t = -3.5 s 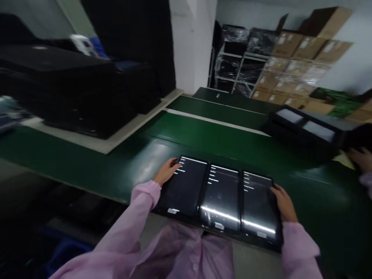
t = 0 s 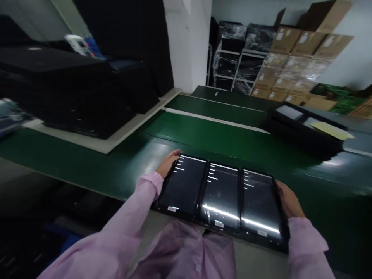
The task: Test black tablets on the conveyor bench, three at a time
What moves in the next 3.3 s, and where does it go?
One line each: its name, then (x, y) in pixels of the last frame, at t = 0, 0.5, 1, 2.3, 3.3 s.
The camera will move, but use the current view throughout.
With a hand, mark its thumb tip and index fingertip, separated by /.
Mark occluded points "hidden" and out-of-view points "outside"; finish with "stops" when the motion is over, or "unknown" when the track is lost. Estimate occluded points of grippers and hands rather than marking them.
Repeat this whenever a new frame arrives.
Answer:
right hand: (277, 183)/(272, 181) (269, 179)/(270, 176) (272, 179)/(270, 178) (275, 188)/(275, 183) (275, 185)/(273, 181)

